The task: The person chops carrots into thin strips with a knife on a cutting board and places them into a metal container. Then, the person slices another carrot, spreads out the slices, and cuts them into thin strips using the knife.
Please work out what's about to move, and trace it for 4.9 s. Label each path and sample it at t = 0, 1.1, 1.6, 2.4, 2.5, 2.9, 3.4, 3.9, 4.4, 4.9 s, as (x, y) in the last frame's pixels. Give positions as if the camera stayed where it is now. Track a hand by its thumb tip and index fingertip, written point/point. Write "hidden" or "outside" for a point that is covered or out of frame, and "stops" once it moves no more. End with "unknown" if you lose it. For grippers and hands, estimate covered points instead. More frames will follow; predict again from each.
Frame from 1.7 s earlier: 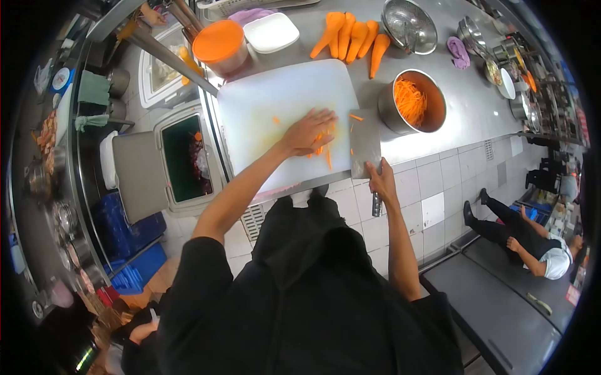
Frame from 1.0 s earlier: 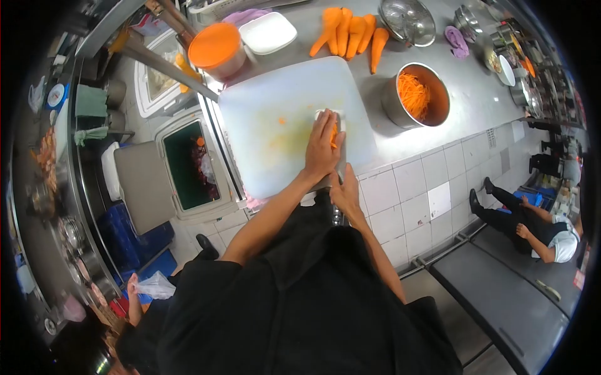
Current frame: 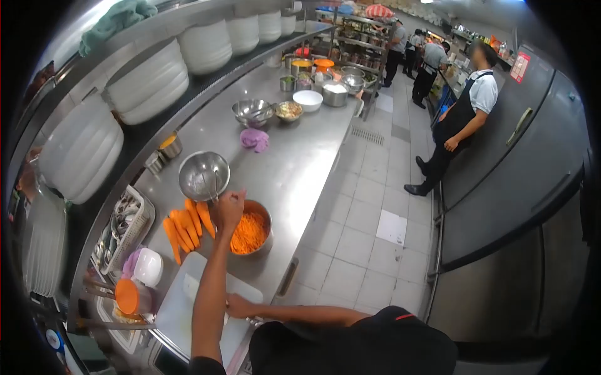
steel cleaver: (218, 302) (203, 304) (203, 304) (203, 304) (203, 304) (206, 304) (227, 290) (223, 284) (227, 277) (230, 280)
peeled carrot: (172, 238) (172, 238) (172, 238) (172, 238) (172, 238) (172, 238) (173, 234) (204, 316) (222, 330) (220, 321)
left hand: (242, 190)/(235, 192) (204, 354)/(197, 351) (200, 357)/(194, 354) (185, 348)/(181, 346) (183, 345)/(179, 343) (171, 281)/(166, 279) (178, 235)/(170, 236) (207, 324)/(198, 318) (226, 331)/(212, 325) (195, 315)/(192, 312)
right hand: (217, 304)/(214, 294) outside outside outside (212, 362)/(213, 356) (224, 319)/(224, 300) (249, 304)/(246, 293) (244, 300)/(241, 288) (246, 294)/(241, 275) (242, 287)/(231, 281)

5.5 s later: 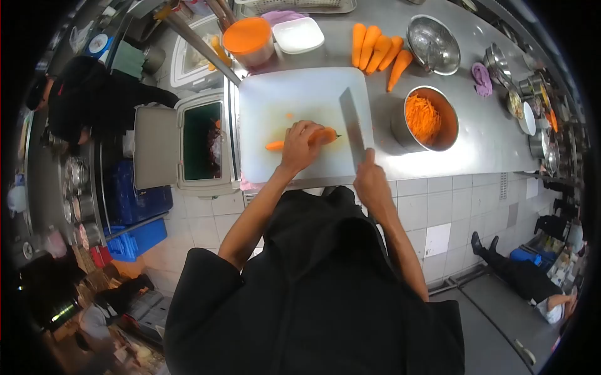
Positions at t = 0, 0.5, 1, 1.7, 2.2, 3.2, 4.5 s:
steel cleaver: (354, 131) (343, 151) (341, 143) (350, 144) (340, 142) (317, 153) (375, 157)
peeled carrot: (305, 140) (303, 146) (301, 144) (291, 137) (287, 141) (287, 166) (281, 113)
left hand: (323, 137)/(323, 125) (328, 135)/(329, 129) (329, 137)/(329, 126) (277, 150)/(267, 133) (272, 152)/(264, 136) (288, 178)/(279, 166) (321, 114)/(333, 119)
right hand: (361, 164)/(366, 155) (350, 197)/(352, 182) (346, 175)/(351, 168) (360, 170)/(365, 163) (350, 170)/(354, 162) (343, 182)/(328, 156) (378, 172)/(379, 173)

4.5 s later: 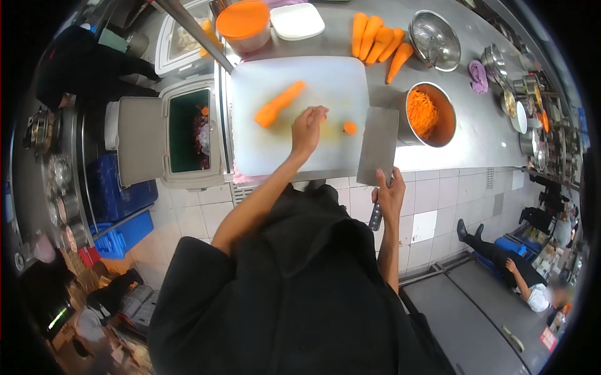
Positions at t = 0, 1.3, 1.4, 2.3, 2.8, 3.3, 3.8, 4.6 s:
steel cleaver: (377, 153) (228, 123) (242, 114) (343, 125) (343, 123) (342, 122) (348, 126) (341, 95)
peeled carrot: (279, 104) (279, 104) (279, 104) (279, 102) (311, 111) (311, 110) (315, 116) (313, 118)
carrot end trimmings: (349, 128) (203, 113) stops
left hand: (321, 105)/(332, 110) (157, 138)/(180, 119) (147, 140)/(163, 127) (274, 108)/(266, 79) (287, 123)/(281, 100) (313, 131)/(329, 115) (323, 137)/(329, 120) (322, 139)/(322, 123)
right hand: (378, 167)/(378, 167) (238, 131)/(241, 125) (249, 124)/(254, 117) (347, 149)/(353, 132) (348, 150)/(353, 134) (345, 148)/(351, 135) (358, 160)/(362, 139) (348, 124)/(346, 106)

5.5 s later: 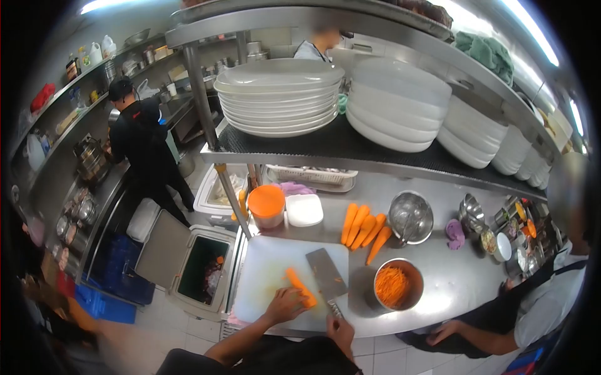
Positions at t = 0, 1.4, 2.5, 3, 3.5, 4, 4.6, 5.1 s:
steel cleaver: (327, 277) (322, 276) (334, 281) (336, 292) (333, 300) (342, 301) stops
left hand: (306, 307)/(307, 296) (301, 303)/(304, 296) (301, 301)/(299, 293) (299, 296)/(300, 293) (311, 294)/(310, 288) (319, 289)/(320, 286) (232, 256)/(228, 254) (239, 246)/(236, 243)
right hand: (328, 316)/(331, 323) (312, 304)/(318, 298) (335, 307)/(343, 296) (336, 309)/(342, 305) (332, 317)/(338, 313) (338, 317)/(344, 314) (338, 315)/(346, 309) (337, 313)/(345, 308)

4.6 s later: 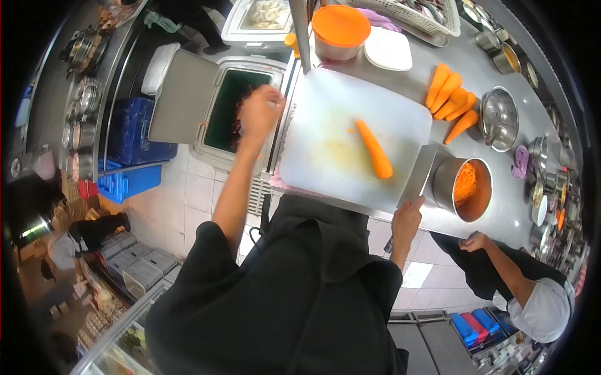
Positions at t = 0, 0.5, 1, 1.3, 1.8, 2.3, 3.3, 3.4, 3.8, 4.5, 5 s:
steel cleaver: (414, 183) (417, 178) (427, 185) (404, 179) (392, 199) (387, 184) (384, 186) (386, 182) (383, 185) (386, 185) (384, 180)
left hand: (284, 97)/(277, 93) (296, 83)/(291, 78) (386, 166)/(388, 161) (379, 173)/(382, 169) (381, 174)/(387, 169) (381, 176)/(388, 171) (380, 174)/(387, 168) (380, 172)/(387, 167) (378, 171)/(386, 168) (379, 169)/(387, 165) (373, 173)/(381, 168)
right hand: (407, 200)/(417, 195) (405, 197)/(415, 193) (411, 200)/(421, 195) (398, 202)/(407, 196) (391, 230)/(395, 222) (385, 220)/(388, 213) (380, 224)/(384, 217) (383, 212)/(386, 211) (378, 223)/(382, 217) stops

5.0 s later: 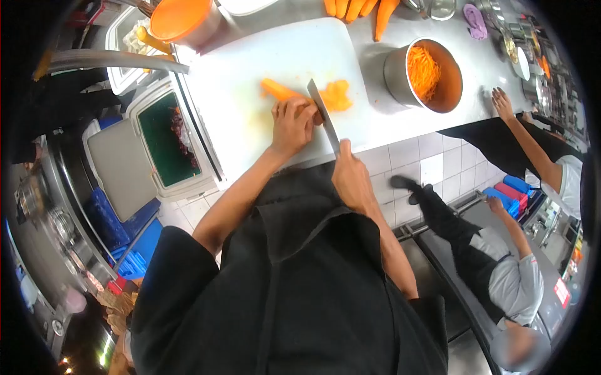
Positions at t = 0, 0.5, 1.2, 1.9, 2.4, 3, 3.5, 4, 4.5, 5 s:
steel cleaver: (326, 121) (324, 121) (321, 119) hidden hidden (328, 137) (316, 118) (313, 114) (315, 123) (311, 111)
left hand: (312, 119)/(316, 109) (310, 116)/(314, 111) (305, 113)/(312, 104) (307, 114)/(309, 103) (303, 111)/(304, 102) (305, 112)/(311, 102) (301, 111)/(307, 103) (301, 113)/(307, 104) (300, 111)/(305, 101) (295, 107)/(300, 100)
right hand: (343, 164)/(344, 155) (339, 159)/(340, 149) (336, 160)/(338, 147) (327, 154)/(331, 140) (318, 135)/(321, 120) (344, 184)/(343, 159) (332, 157)/(331, 143) (329, 160)/(328, 147) (331, 167)/(330, 153) (323, 140)/(323, 117)

